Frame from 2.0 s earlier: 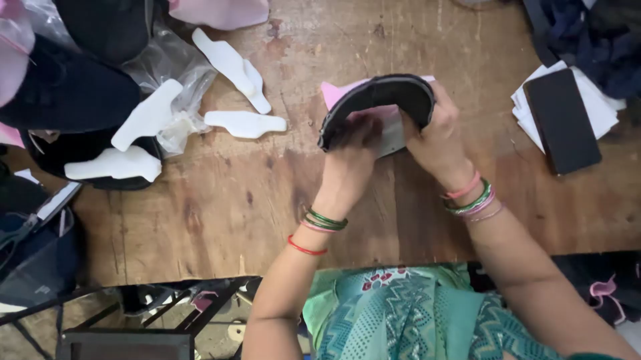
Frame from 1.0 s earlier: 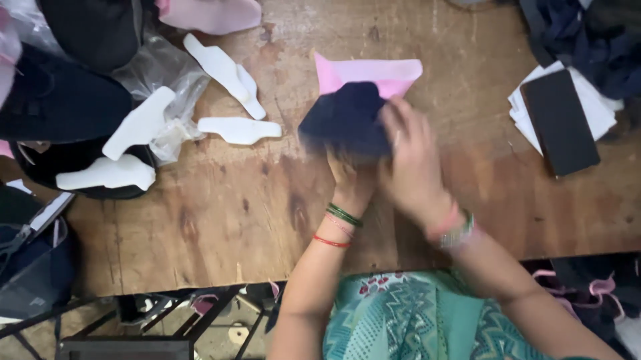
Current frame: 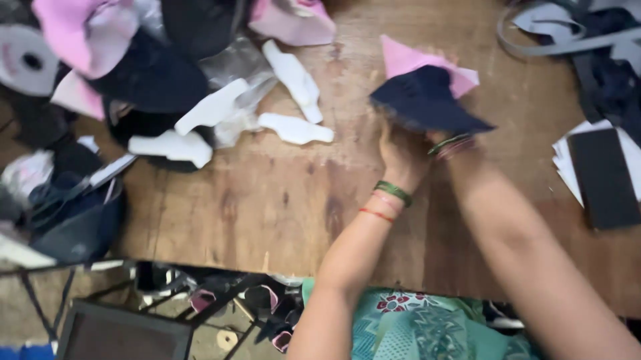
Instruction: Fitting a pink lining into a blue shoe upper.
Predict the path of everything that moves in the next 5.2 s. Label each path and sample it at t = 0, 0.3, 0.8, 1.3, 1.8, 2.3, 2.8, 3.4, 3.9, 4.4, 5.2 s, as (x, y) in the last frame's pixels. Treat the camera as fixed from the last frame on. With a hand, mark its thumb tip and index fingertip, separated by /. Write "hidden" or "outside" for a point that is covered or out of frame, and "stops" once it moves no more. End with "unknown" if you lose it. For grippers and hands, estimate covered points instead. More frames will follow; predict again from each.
navy shoe upper with pink lining: (426, 92) (437, 95) (422, 86) (435, 87) (437, 105) (400, 134) (406, 142) (420, 123) (408, 115) (447, 129) (471, 94)
left hand: (381, 112)/(412, 95) (398, 95)/(416, 85) (406, 133)/(404, 103) (421, 111)/(413, 104) (428, 122)/(426, 109) (379, 146)/(374, 128) (380, 151)/(397, 135) (401, 185)/(404, 156) (406, 180)/(401, 152) (458, 149)/(461, 133) (426, 121)/(432, 114)
right hand: (382, 82)/(390, 71) (368, 86)/(374, 75) (397, 99)/(401, 94) (432, 107)/(433, 99) (392, 158)/(385, 141) (392, 168)/(391, 139) (411, 185)/(414, 149) (416, 161)/(410, 141) (369, 147)/(372, 126) (442, 197)/(440, 183) (450, 106)/(449, 102)

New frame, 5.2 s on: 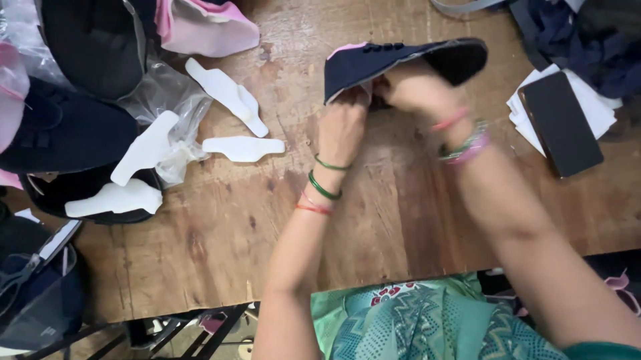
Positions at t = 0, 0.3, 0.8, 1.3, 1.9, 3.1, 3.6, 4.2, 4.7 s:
navy shoe upper with pink lining: (396, 65) (392, 62) (388, 68) (385, 109) (385, 108) (396, 95) (408, 85) stops
left hand: (358, 102)/(363, 93) (362, 106)/(362, 90) (354, 104)/(350, 88) (366, 149)/(360, 125) (384, 157)/(365, 122) (399, 113)/(396, 90) (390, 107)/(374, 82) (392, 128)/(389, 111) (391, 131)/(386, 91)
right hand: (379, 81)/(378, 76) (368, 83)/(360, 74) (331, 98)/(333, 83) (371, 165)/(369, 119) (384, 154)/(375, 134) (379, 169)/(377, 146) (403, 94)/(398, 90) (408, 95)/(403, 86) (403, 108)/(393, 89)

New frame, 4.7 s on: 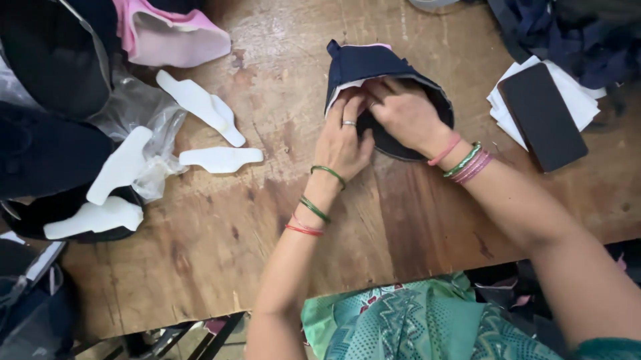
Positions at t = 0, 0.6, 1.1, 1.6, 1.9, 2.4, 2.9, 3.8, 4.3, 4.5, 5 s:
navy shoe upper with pink lining: (385, 88) (363, 80) (372, 82) (374, 83) (371, 83) (379, 83) (345, 154) (300, 108) (306, 118) (311, 109) (324, 113)
left hand: (369, 132)/(360, 93) (347, 107)/(341, 107) (378, 121)/(355, 84) (360, 144)/(346, 112) (369, 126)/(345, 95) (370, 159)/(353, 133) (336, 189)/(336, 167) (323, 116)/(325, 114) (326, 129)/(322, 125) (323, 119)/(321, 123) (328, 144)/(328, 133)
right hand: (380, 108)/(369, 91) (357, 93)/(348, 76) (388, 112)/(369, 96) (382, 116)/(357, 96) (383, 115)/(358, 93) (334, 94)/(333, 84) (346, 169)/(337, 147) (349, 119)/(327, 110) (347, 131)/(324, 119) (350, 123)/(334, 111) (341, 126)/(332, 115)

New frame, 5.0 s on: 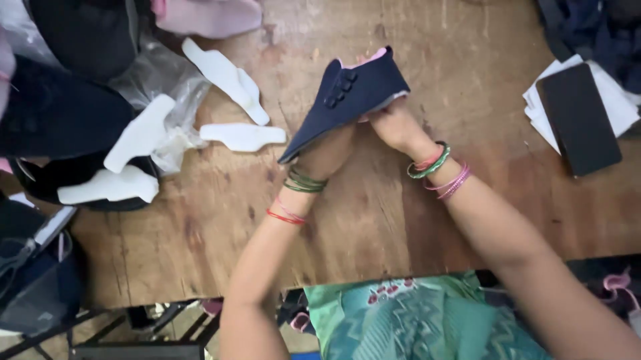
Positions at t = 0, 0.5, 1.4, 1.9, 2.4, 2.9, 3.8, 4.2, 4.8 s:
navy shoe upper with pink lining: (347, 98) (332, 96) (326, 98) (333, 105) (393, 153) (400, 115) (366, 90) (369, 100) (344, 102)
left hand: (348, 130)/(349, 118) (330, 99)/(337, 87) (329, 109)/(329, 110) (389, 77)/(393, 54) (426, 90)/(413, 53) (404, 121)/(407, 91) (374, 156)/(374, 137) (366, 175)/(374, 150) (351, 112)/(354, 98)
right hand: (363, 113)/(354, 101) (359, 108)/(346, 89) (355, 129)/(342, 112) (336, 186)/(345, 130) (398, 166)/(403, 147) (383, 167)/(387, 134) (357, 132)/(355, 112) (366, 133)/(358, 111) (370, 125)/(363, 90)

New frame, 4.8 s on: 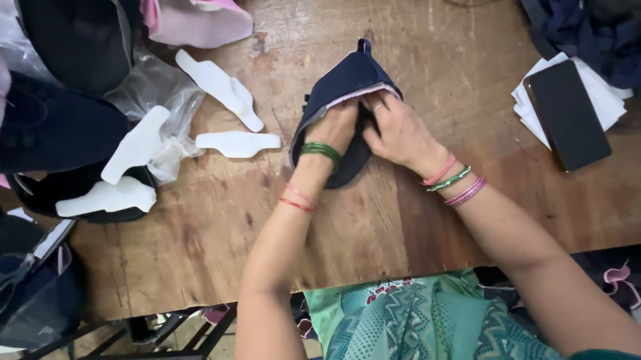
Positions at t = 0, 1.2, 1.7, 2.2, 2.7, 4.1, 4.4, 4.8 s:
navy shoe upper with pink lining: (343, 105) (330, 116) (360, 115) (416, 99) hidden hidden hidden hidden
navy shoe upper with pink lining: (78, 42) (78, 42) (78, 42) (78, 42) outside (381, 174) (377, 176) (403, 201)
left hand: (350, 114)/(353, 100) (339, 137)/(333, 108) (318, 171)/(322, 157) (342, 149)/(336, 121) outside (361, 201)/(364, 150) (411, 224)/(412, 178) (359, 227)/(387, 188)
right hand: (369, 128)/(361, 93) (372, 149)/(357, 117) (381, 134)/(372, 113) (471, 125)/(479, 91) unknown

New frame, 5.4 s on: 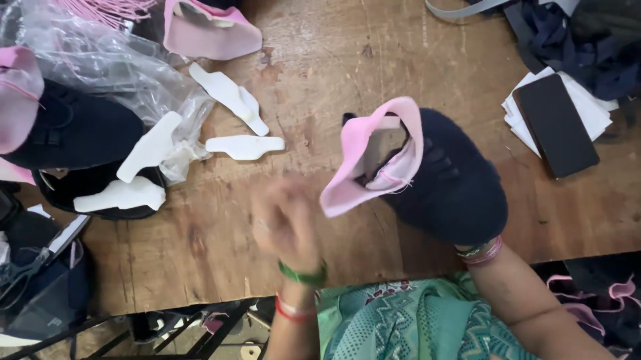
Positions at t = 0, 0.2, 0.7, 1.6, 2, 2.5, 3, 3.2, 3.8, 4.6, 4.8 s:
navy shoe upper with pink lining: (421, 170) (402, 196) (394, 230) (424, 234) (412, 233) (395, 237) (369, 180) (379, 173) (370, 178) (340, 114) (370, 111)
left hand: (303, 190)/(301, 176) (390, 208)/(389, 189) (395, 187)/(379, 175) (397, 194)/(373, 207) (388, 192)/(367, 204) (377, 185)/(369, 169) (365, 190)/(364, 176) (372, 178)/(376, 167) (362, 169)/(357, 161) (361, 127)/(364, 116) (364, 124)/(365, 112)
right hand: (377, 188)/(396, 132) (395, 187)/(392, 143) (395, 197)/(389, 170) (391, 260)/(392, 204) (388, 252)/(381, 198) (373, 236)/(369, 189) (442, 170)/(435, 153) (404, 165)/(398, 139) (396, 162)/(394, 144) (378, 115)/(376, 100) (402, 108)/(403, 99)

